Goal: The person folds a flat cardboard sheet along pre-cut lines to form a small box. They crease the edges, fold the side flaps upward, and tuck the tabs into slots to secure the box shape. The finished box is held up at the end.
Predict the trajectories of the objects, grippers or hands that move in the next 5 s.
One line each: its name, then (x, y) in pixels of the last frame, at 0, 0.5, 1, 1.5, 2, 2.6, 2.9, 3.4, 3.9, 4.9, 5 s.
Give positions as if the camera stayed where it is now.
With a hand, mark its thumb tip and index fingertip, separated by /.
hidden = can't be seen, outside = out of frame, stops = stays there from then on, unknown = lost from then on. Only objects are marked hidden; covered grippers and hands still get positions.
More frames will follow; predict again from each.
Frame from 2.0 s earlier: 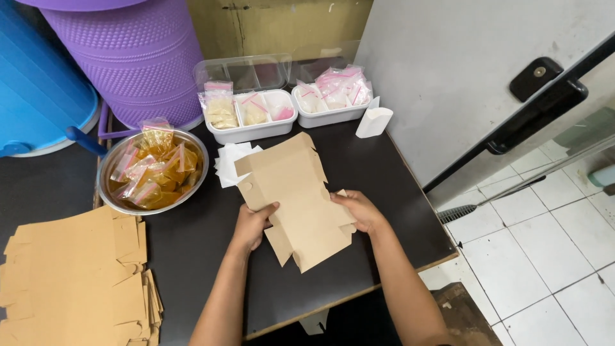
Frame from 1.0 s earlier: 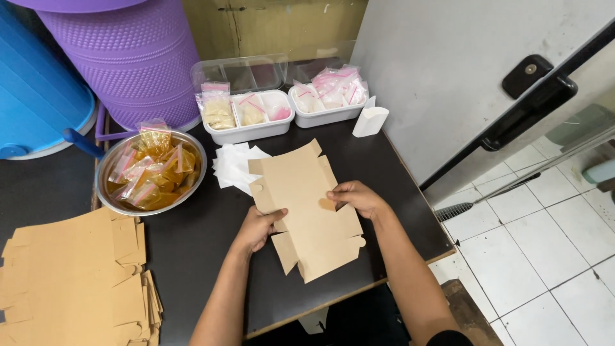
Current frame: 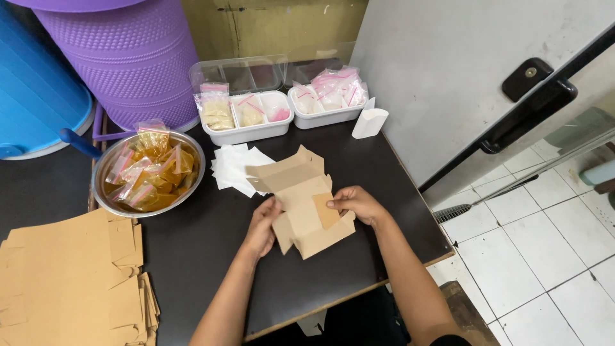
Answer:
brown cardboard box blank: (303, 202) (307, 201) (302, 195) (295, 190) (294, 186) (293, 187) (293, 187) (298, 187) (309, 221) (312, 237) (316, 227)
left hand: (283, 195)/(287, 194) (300, 212)/(298, 211) (293, 206)/(290, 203) (288, 205)/(283, 193) (285, 200)/(277, 188) (286, 201)/(277, 188) (286, 202)/(278, 188) (289, 204)/(268, 180) (289, 225)/(287, 196) (316, 206)/(321, 201) (325, 197)/(330, 191)
right hand: (326, 205)/(330, 204) (328, 197)/(331, 201) (329, 208)/(332, 205) (330, 216)/(332, 186) (346, 198)/(340, 196) (329, 204)/(332, 207) (330, 205)/(332, 206) (331, 217)/(332, 195) (359, 203)/(349, 186) (349, 199)/(348, 190) (356, 194)/(356, 184)

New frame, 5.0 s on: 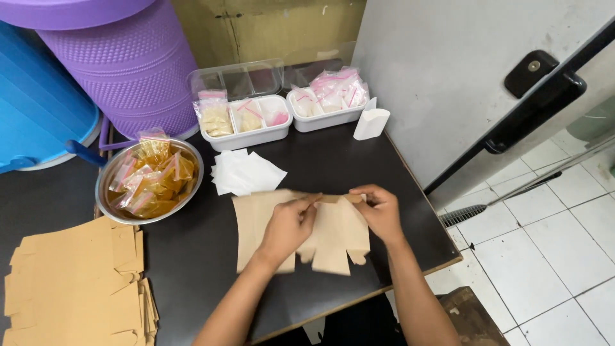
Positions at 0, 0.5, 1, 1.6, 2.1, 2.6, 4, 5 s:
brown cardboard box blank: (309, 235) (298, 204) (294, 196) (277, 195) (279, 198) (281, 195) (291, 191) (288, 187)
left hand: (316, 205)/(322, 198) (340, 220)/(318, 201) (317, 177)/(318, 170) (303, 186)/(302, 178) (306, 195)/(307, 187) (313, 188)/(308, 188) (277, 212)/(272, 206) (310, 202)/(298, 186)
right hand: (352, 200)/(351, 191) (378, 213)/(381, 223) (327, 195)/(328, 176) (313, 198)/(324, 194) (320, 194)/(332, 199) (324, 190)/(328, 194) (325, 185)/(333, 190) (323, 185)/(324, 176)

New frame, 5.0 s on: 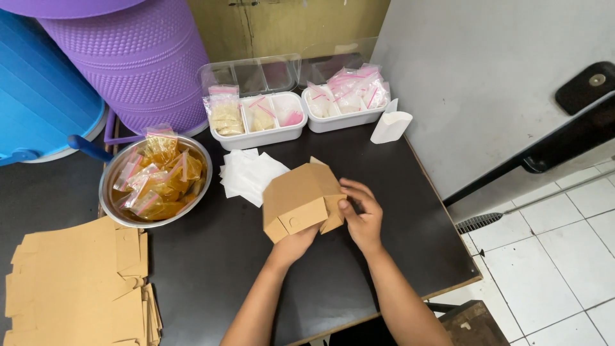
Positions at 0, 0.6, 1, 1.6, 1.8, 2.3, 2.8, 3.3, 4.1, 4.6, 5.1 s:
brown cardboard box blank: (302, 197) (296, 197) (329, 215) (323, 209) (322, 221) (316, 215) (307, 225) (311, 237) (319, 228) stops
left hand: (325, 214)/(312, 195) (328, 219)/(314, 197) (329, 228)/(329, 222) (308, 233)/(322, 187) (335, 246)/(320, 186) (339, 261)/(349, 235) (317, 232)/(301, 201) (319, 233)/(301, 193) (331, 226)/(329, 220) stops
right hand: (340, 198)/(342, 187) (329, 206)/(332, 201) (366, 222)/(344, 174) (315, 240)/(343, 185) (318, 236)/(346, 194) (340, 229)/(362, 206) (325, 243)/(325, 233) (337, 281)/(324, 241) (338, 226)/(345, 224) (342, 223)/(354, 226) (346, 225)/(350, 225)

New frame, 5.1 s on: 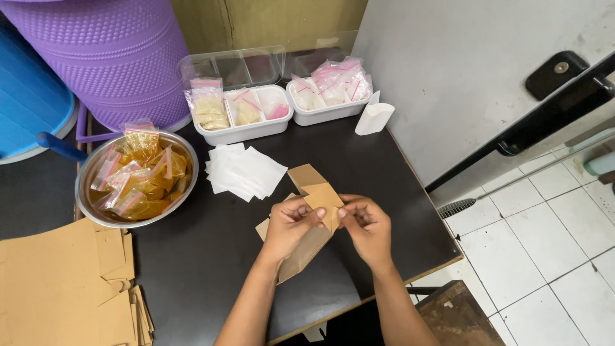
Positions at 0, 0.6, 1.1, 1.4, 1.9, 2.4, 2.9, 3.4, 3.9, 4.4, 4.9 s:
brown cardboard box blank: (315, 210) (312, 210) (289, 197) (295, 202) (296, 204) (297, 197) (312, 206) (313, 204) (319, 211) (310, 203) (318, 192)
left hand: (324, 212)/(324, 205) (323, 211)/(324, 209) (330, 217)/(336, 213) (333, 217)/(337, 201) (331, 215)/(331, 191) (333, 212)/(333, 203) (330, 211)/(332, 209) (331, 212)/(329, 209) (340, 216)/(336, 200) (333, 221)/(340, 216) (343, 240)/(347, 242)
right hand: (340, 210)/(344, 210) (337, 213)/(348, 212) (331, 215)/(341, 188) (342, 188)/(344, 185) (337, 209)/(339, 189) (334, 209)/(339, 210) (339, 200)/(348, 203) (345, 197)/(349, 202) (339, 205)/(343, 189) (340, 219)/(352, 186) (370, 202)/(370, 185)

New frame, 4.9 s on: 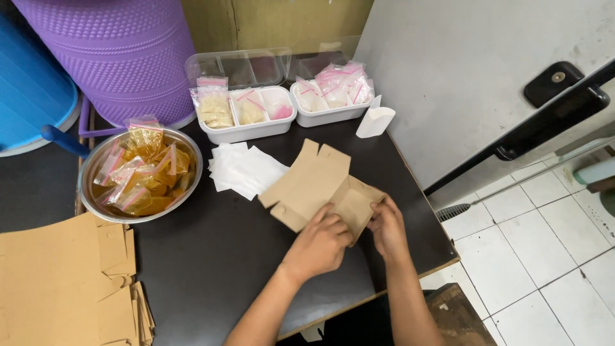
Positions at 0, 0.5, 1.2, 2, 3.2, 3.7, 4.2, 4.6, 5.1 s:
brown cardboard box blank: (322, 192) (324, 196) (332, 203) (331, 210) (324, 204) (324, 206) (321, 206) (317, 211) (323, 211)
left hand: (346, 239)/(350, 241) (337, 221)/(321, 189) (351, 229)/(343, 243) (332, 205)/(334, 210) (340, 210)/(342, 209) (344, 212)/(345, 216) (336, 215)/(338, 207) (341, 213)/(342, 208) (333, 219)/(339, 218)
right hand: (371, 204)/(372, 187) (331, 255)/(366, 221) (340, 231)/(361, 213) (332, 224)/(345, 211) (345, 205)/(348, 199) (354, 205)/(350, 209) (344, 216)/(345, 207) (342, 218)/(342, 212) (338, 234)/(350, 199)

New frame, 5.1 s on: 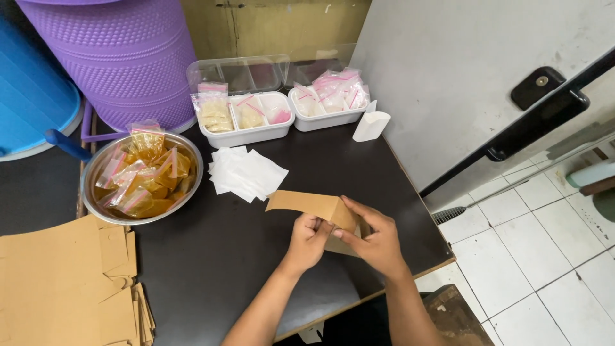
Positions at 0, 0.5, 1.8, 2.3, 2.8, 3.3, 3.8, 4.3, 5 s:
brown cardboard box blank: (320, 211) (318, 202) (323, 181) (320, 194) (320, 193) (334, 189) (319, 183) (311, 193) (309, 192)
left hand: (331, 219)/(336, 218) (337, 219)/(332, 214) (346, 222)/(349, 203) (331, 226)/(337, 196) (320, 204)/(319, 216) (353, 229)/(359, 206) (341, 210)/(342, 210) (336, 213)/(339, 212) (334, 212)/(333, 211)
right hand: (335, 232)/(347, 199) (327, 224)/(339, 199) (348, 230)/(358, 206) (333, 233)/(357, 221) (333, 235)/(344, 232) (355, 213)/(362, 206) (345, 213)/(344, 207) (343, 210)/(343, 209) (338, 210)/(340, 209)

